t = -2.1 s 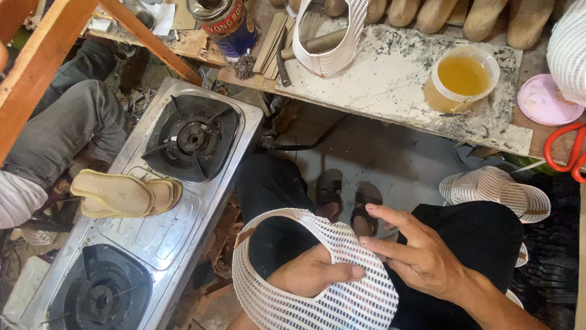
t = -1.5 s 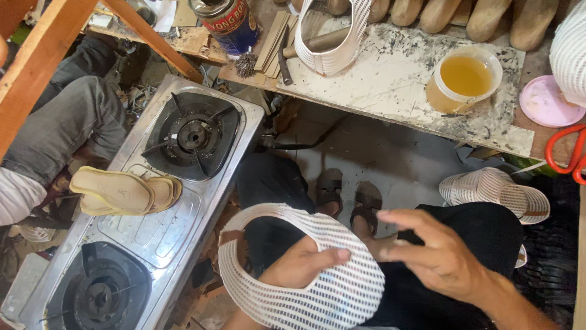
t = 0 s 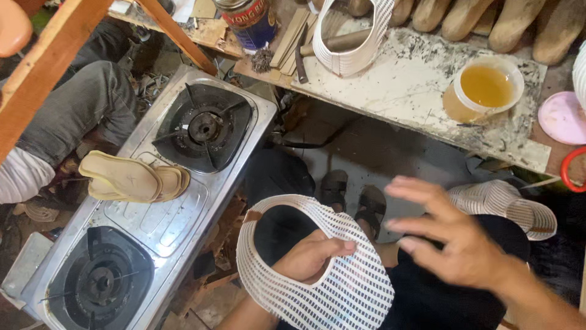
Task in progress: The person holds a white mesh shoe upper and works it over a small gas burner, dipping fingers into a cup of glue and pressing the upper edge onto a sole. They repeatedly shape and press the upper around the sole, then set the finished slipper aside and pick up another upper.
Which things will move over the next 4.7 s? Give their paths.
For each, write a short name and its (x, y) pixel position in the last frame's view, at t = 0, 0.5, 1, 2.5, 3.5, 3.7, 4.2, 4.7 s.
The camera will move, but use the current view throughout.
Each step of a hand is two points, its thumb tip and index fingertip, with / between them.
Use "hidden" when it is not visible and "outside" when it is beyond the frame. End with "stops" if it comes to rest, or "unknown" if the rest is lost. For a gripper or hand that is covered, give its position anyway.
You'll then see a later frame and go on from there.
white mesh shoe upper: (339, 273) (338, 283) (339, 280) (336, 265) (316, 248) (322, 250) (341, 248) (364, 269)
left hand: (349, 245)/(361, 243) (353, 250)/(366, 251) (347, 237)/(360, 239) (345, 240)/(360, 228) (306, 210)/(320, 208) (312, 216)/(328, 223) (332, 226)/(346, 223) (360, 252)/(380, 227)
right hand: (412, 237)/(399, 222) (396, 273)/(386, 270) (393, 272)/(388, 233) (397, 235)/(384, 214) (448, 155)/(449, 133) (459, 119)/(483, 89) (456, 150)/(462, 149) (407, 237)/(391, 221)

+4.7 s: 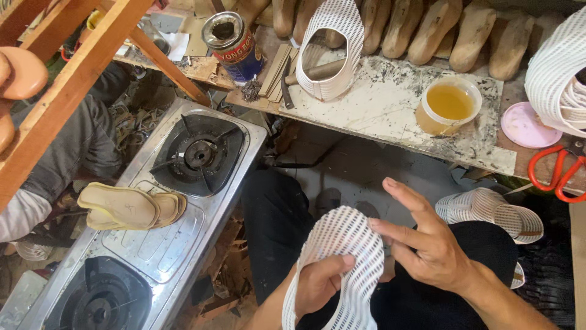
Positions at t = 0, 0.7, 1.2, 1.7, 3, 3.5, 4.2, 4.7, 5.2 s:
white mesh shoe upper: (353, 273) (349, 273) (339, 261) (352, 259) (342, 260) (340, 260) (345, 256) (354, 269) (342, 263)
left hand: (347, 257)/(365, 233) (342, 256)/(356, 236) (327, 235)/(341, 230) (343, 246)/(354, 250) (334, 238)/(346, 261) (331, 238)/(345, 255) (340, 230)/(352, 245) (350, 250)/(363, 250) (339, 237)/(356, 252)
right hand: (391, 241)/(373, 226) (392, 264)/(371, 250) (373, 268)/(369, 240) (395, 208)/(396, 180) (433, 136)/(449, 114) (439, 124)/(452, 115) (400, 219)/(398, 196) (375, 252)/(364, 230) (387, 261)/(369, 246)

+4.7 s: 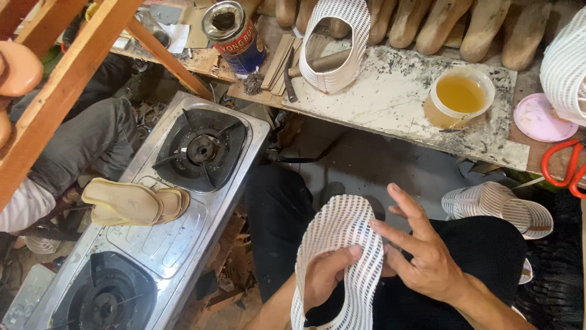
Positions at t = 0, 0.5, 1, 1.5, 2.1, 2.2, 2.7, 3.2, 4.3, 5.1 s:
white mesh shoe upper: (359, 268) (346, 262) (345, 260) (330, 211) (317, 234) (323, 233) (342, 246) (359, 256) (346, 241) (336, 235)
left hand: (355, 248)/(369, 248) (343, 235)/(361, 250) (344, 233)/(363, 237) (326, 192)/(337, 185) (323, 236)/(339, 250) (324, 237)/(338, 256) (335, 232)/(352, 243) (359, 240)/(371, 245) (354, 252)/(361, 256) (337, 238)/(345, 252)
right hand: (381, 250)/(370, 228) (393, 259)/(375, 245) (391, 235)/(372, 219) (364, 196)/(351, 178) (436, 140)/(449, 115) (439, 134)/(455, 109) (439, 147)/(452, 147) (395, 247)/(378, 226) (384, 240)/(380, 197) (440, 118)/(464, 87)

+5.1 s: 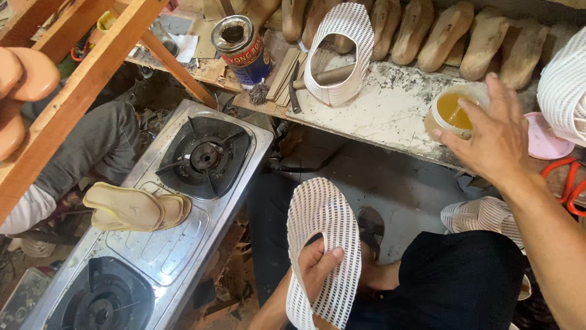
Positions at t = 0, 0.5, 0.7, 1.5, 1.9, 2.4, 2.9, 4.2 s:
white mesh shoe upper: (337, 244) (344, 239) (347, 238) (346, 243) (341, 240) (342, 242) (343, 245) (347, 255)
left hand: (339, 247)/(346, 261) (346, 243)/(353, 256) (348, 244)/(357, 257) (351, 249)/(364, 256) (347, 244)/(360, 247) (348, 247)/(355, 252) (351, 248)/(360, 257) (339, 257)/(350, 255)
right hand: (440, 130)/(463, 101) (441, 159)/(449, 155) (415, 223)/(413, 199) (378, 283)/(364, 260) (368, 307)/(353, 297) (377, 293)/(375, 261) (383, 272)/(378, 252) (429, 148)/(442, 126)

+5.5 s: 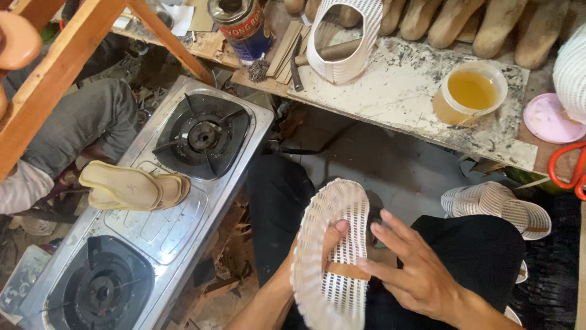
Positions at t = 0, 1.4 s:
white mesh shoe upper: (339, 249) (410, 239)
left hand: (343, 223)/(352, 215) (276, 183)/(274, 172)
right hand: (388, 273)/(369, 262) outside/(475, 319)

